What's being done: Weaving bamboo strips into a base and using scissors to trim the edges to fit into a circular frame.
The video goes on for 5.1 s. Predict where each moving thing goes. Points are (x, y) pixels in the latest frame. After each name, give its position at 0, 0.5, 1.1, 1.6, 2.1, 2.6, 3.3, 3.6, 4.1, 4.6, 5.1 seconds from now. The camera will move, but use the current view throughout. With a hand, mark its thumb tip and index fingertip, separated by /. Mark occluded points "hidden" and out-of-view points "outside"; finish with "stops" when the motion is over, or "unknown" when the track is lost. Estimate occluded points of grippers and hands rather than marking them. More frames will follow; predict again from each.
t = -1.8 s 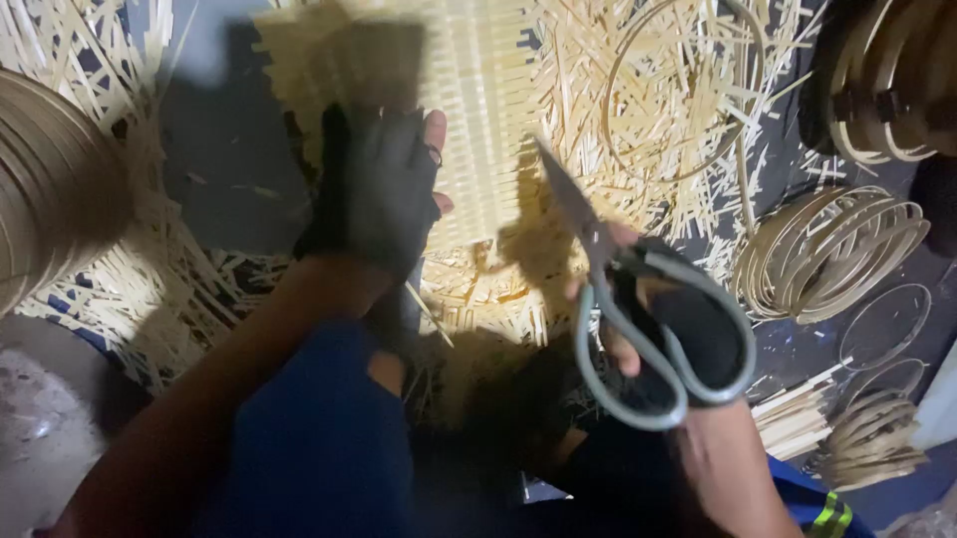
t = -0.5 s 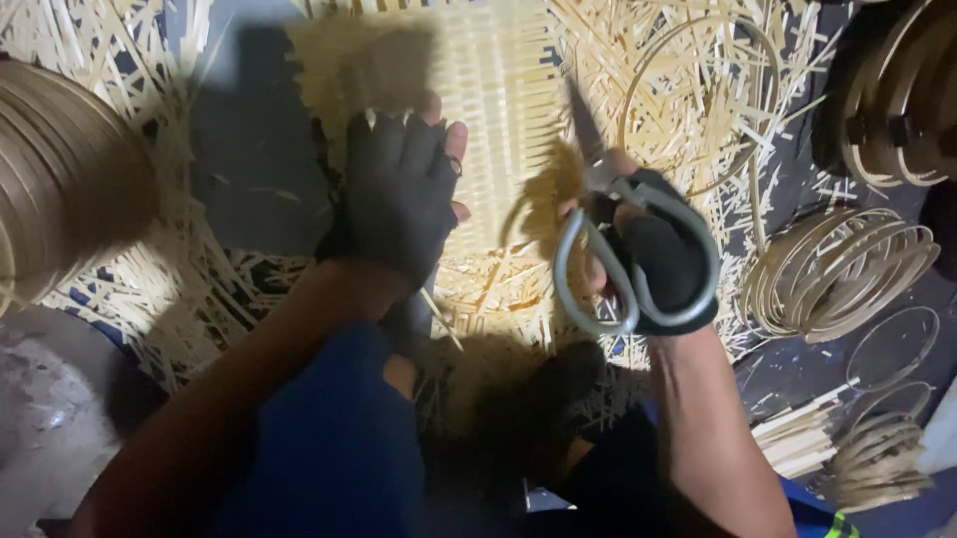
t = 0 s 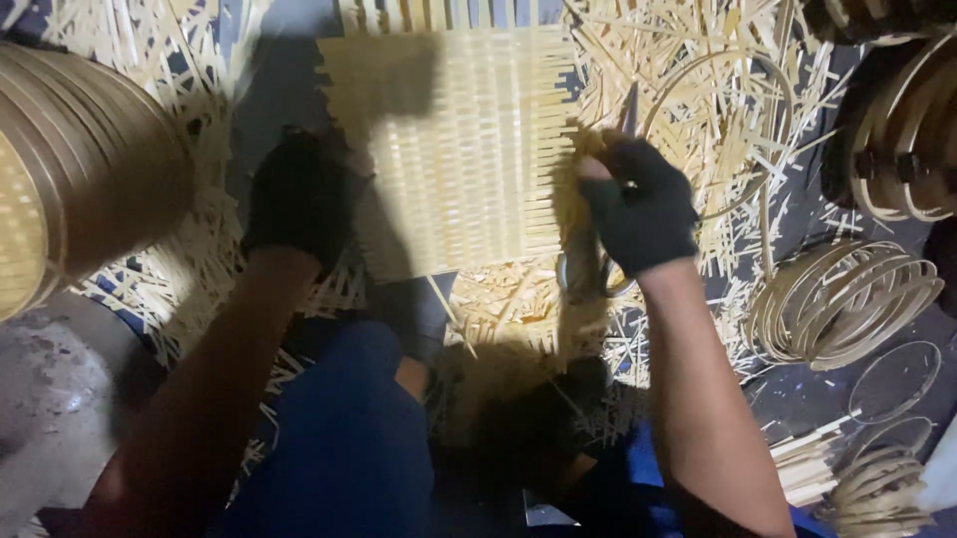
woven bamboo mat: (449, 152) (449, 165) (448, 164) (454, 174) (465, 185) (453, 131) (436, 130) (470, 133) (437, 127) stops
left hand: (331, 183)/(323, 172) (353, 174)/(340, 164) (330, 187)/(326, 182) (331, 187)/(330, 164) (330, 181)/(334, 188) (333, 206)/(355, 189) (339, 171)/(341, 180) (342, 193)/(339, 196) (343, 200)/(335, 185) (354, 198)/(329, 182) (374, 190)/(351, 177)
right hand: (583, 169)/(600, 140) (539, 224)/(538, 209) (548, 218)/(552, 211) (538, 234)/(535, 219) (582, 172)/(592, 167) (585, 228)/(574, 220) (541, 176)/(542, 168) (587, 171)/(582, 170) (543, 168)/(545, 163) (545, 167)/(549, 173) (539, 168)/(542, 170)

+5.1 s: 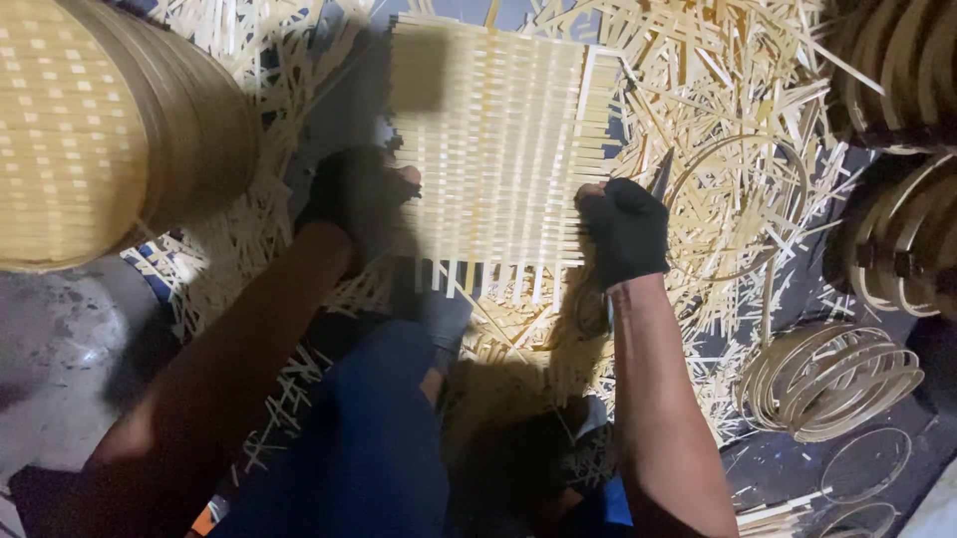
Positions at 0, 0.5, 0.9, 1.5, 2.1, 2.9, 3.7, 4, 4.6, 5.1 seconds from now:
woven bamboo mat: (499, 146) (498, 152) (494, 143) (495, 155) (533, 141) (526, 143) (565, 137) (568, 141) (575, 140) (578, 141)
left hand: (431, 191)/(409, 176) (398, 202)/(392, 182) (395, 186)/(385, 182) (387, 180)/(388, 180) (475, 97)/(474, 89) (526, 205)/(508, 118) (523, 202)/(530, 162) (528, 260)/(540, 165) (525, 253)/(539, 167) (525, 248)/(530, 159)
right hand: (584, 198)/(586, 201) (586, 198)/(589, 208) (584, 194)/(588, 203) (582, 204)/(584, 209) (531, 240)/(530, 252) (518, 252)/(524, 254) (558, 221)/(556, 179) (529, 252)/(542, 187) (522, 241)/(543, 173) (523, 240)/(542, 169)

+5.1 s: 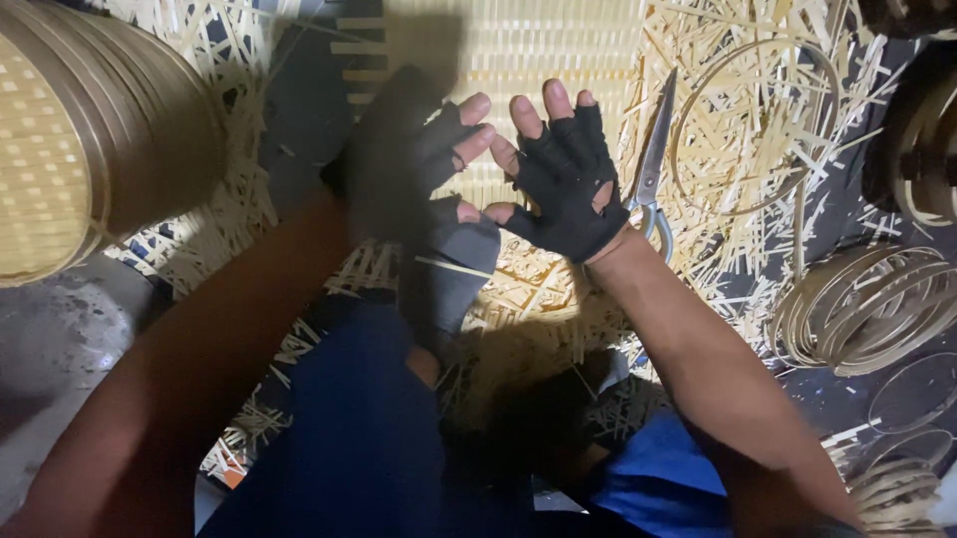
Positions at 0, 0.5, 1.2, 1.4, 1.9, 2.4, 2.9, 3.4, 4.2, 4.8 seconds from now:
woven bamboo mat: (505, 90) (517, 89) (510, 119) stops
thin bamboo hoop: (755, 127) (755, 127) (790, 135) outside (812, 59) (539, 111) (503, 130) (502, 119) stops
left hand: (478, 216)/(470, 120) (471, 194)/(479, 129) (507, 208)/(495, 180) (486, 175)/(480, 165) (582, 269)/(610, 201) (446, 158)/(443, 141) (417, 143)/(411, 124) (420, 131)/(413, 112) (407, 134)/(395, 114) (414, 129)/(401, 108)
right hand: (486, 210)/(492, 131) (487, 212)/(499, 140) (706, 227)/(711, 222) (777, 220)/(788, 225) (634, 224)/(644, 227) (673, 126)/(660, 117) (597, 137)/(612, 139) (588, 121)/(606, 129) (595, 116)/(609, 118) (590, 124)/(605, 119)

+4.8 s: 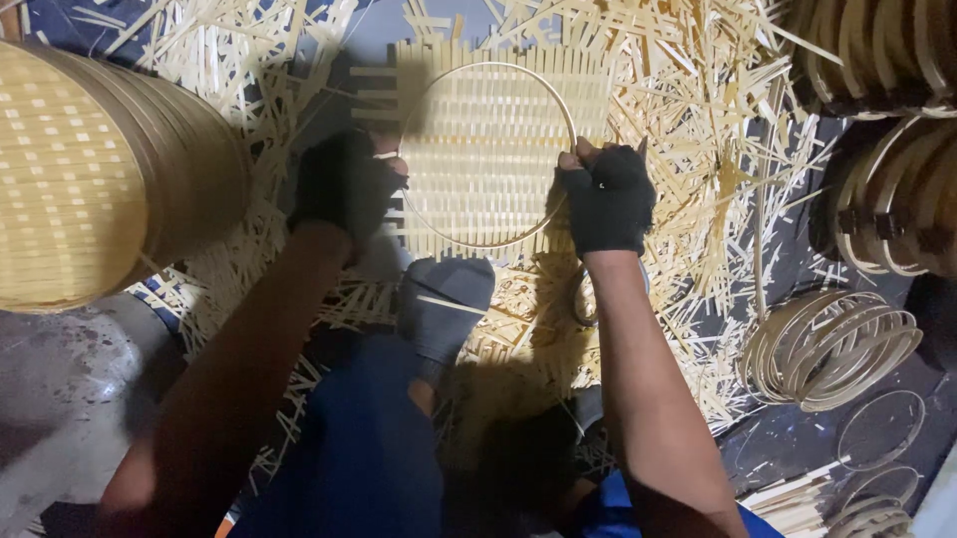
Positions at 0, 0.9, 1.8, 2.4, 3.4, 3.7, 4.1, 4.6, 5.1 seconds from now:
woven bamboo mat: (493, 149) (493, 149) (493, 149) (493, 149) (493, 149) (493, 149) (473, 168) (474, 167) (479, 179)
thin bamboo hoop: (486, 154) (485, 153) (484, 151) (486, 148) (474, 189) (475, 183) (474, 176) (472, 173) (477, 185)
left hand: (402, 166)/(390, 146) (407, 161)/(391, 142) (350, 201)/(344, 188) (393, 152)/(386, 141) (365, 180)/(379, 172) (385, 169)/(394, 141) (422, 105)/(396, 114) (419, 100)/(394, 108) (425, 116)/(405, 122)
right hand: (566, 160)/(580, 156) (569, 158)/(578, 160) (569, 155)/(577, 149) (570, 153)/(577, 146) (557, 209)/(559, 212) (559, 205)/(577, 183) (550, 132)/(546, 142) (555, 122)/(556, 130) (563, 144)/(561, 155)

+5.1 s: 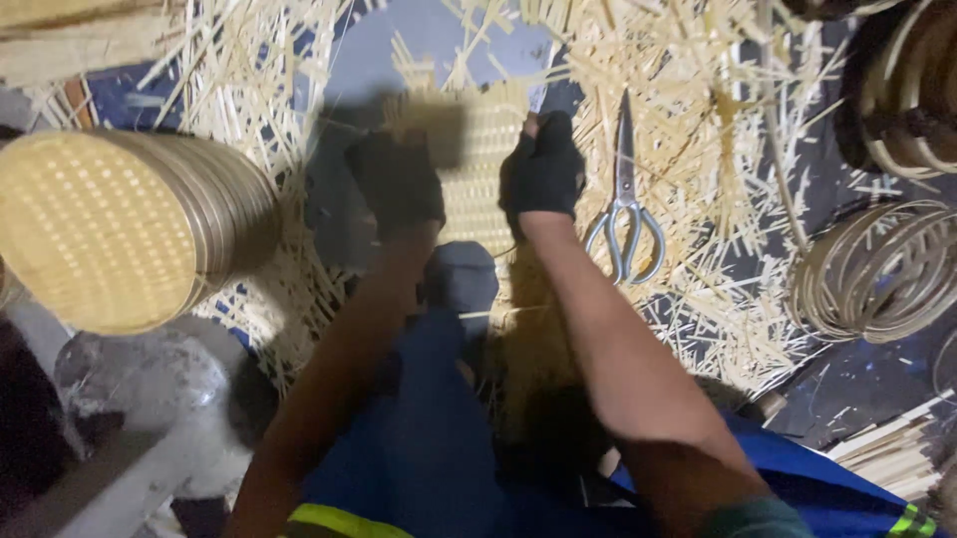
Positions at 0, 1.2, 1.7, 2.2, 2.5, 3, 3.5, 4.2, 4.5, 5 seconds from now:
woven bamboo mat: (468, 172) (457, 170) (457, 186) (459, 185) (458, 190) (463, 182) (473, 189) (467, 186) (472, 211) (474, 199)
thin bamboo hoop: (468, 178) (458, 175) (453, 190) (453, 185) (451, 190) (455, 182) (462, 190) (454, 192) (460, 217) (464, 202)
left hand: (415, 130)/(402, 140) (416, 145)/(412, 113) (421, 135)/(426, 126) (418, 112)/(420, 118) (415, 115)/(414, 125) (418, 123)/(419, 114) (422, 111)/(419, 126) (378, 172)/(377, 160) (417, 170)/(412, 169) (407, 137)/(417, 146)
right hand: (530, 126)/(533, 137) (486, 136)/(493, 91) (468, 107)/(471, 119) (463, 101)/(463, 118) (463, 97)/(459, 121) (472, 91)/(477, 107) (478, 105)/(486, 122) (479, 287)/(498, 291) (490, 133)/(497, 131) (496, 106)/(499, 129)

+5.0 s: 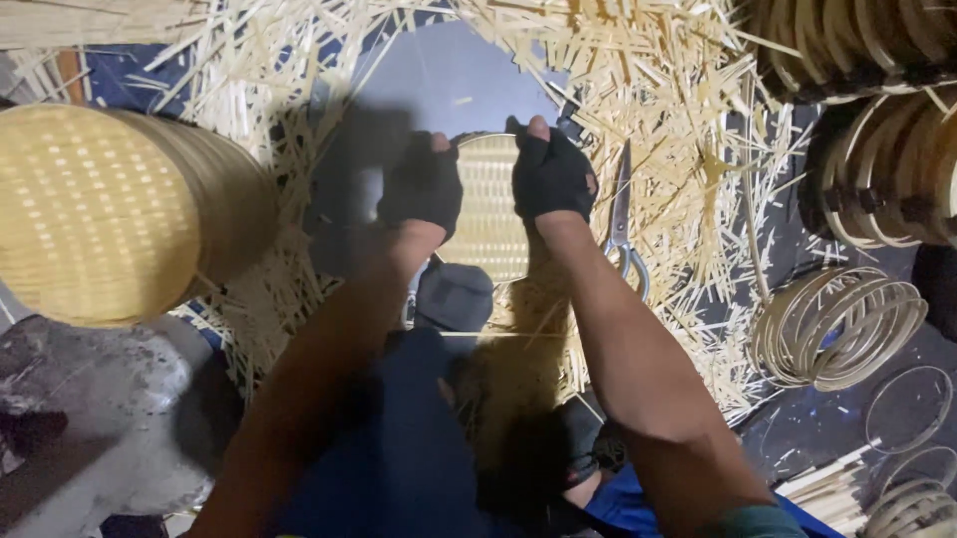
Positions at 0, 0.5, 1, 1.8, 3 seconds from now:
woven bamboo mat: (487, 209) (503, 229) (493, 101) (521, 93) outside
thin bamboo hoop: (487, 209) (503, 229) hidden hidden outside
left hand: (443, 139)/(447, 149) (461, 142)/(444, 133) (413, 223)/(375, 167) (426, 222)/(384, 162) outside
right hand: (534, 121)/(527, 145) (549, 203)/(526, 175) (464, 203)/(478, 135) (484, 202)/(489, 143) outside/(724, 496)

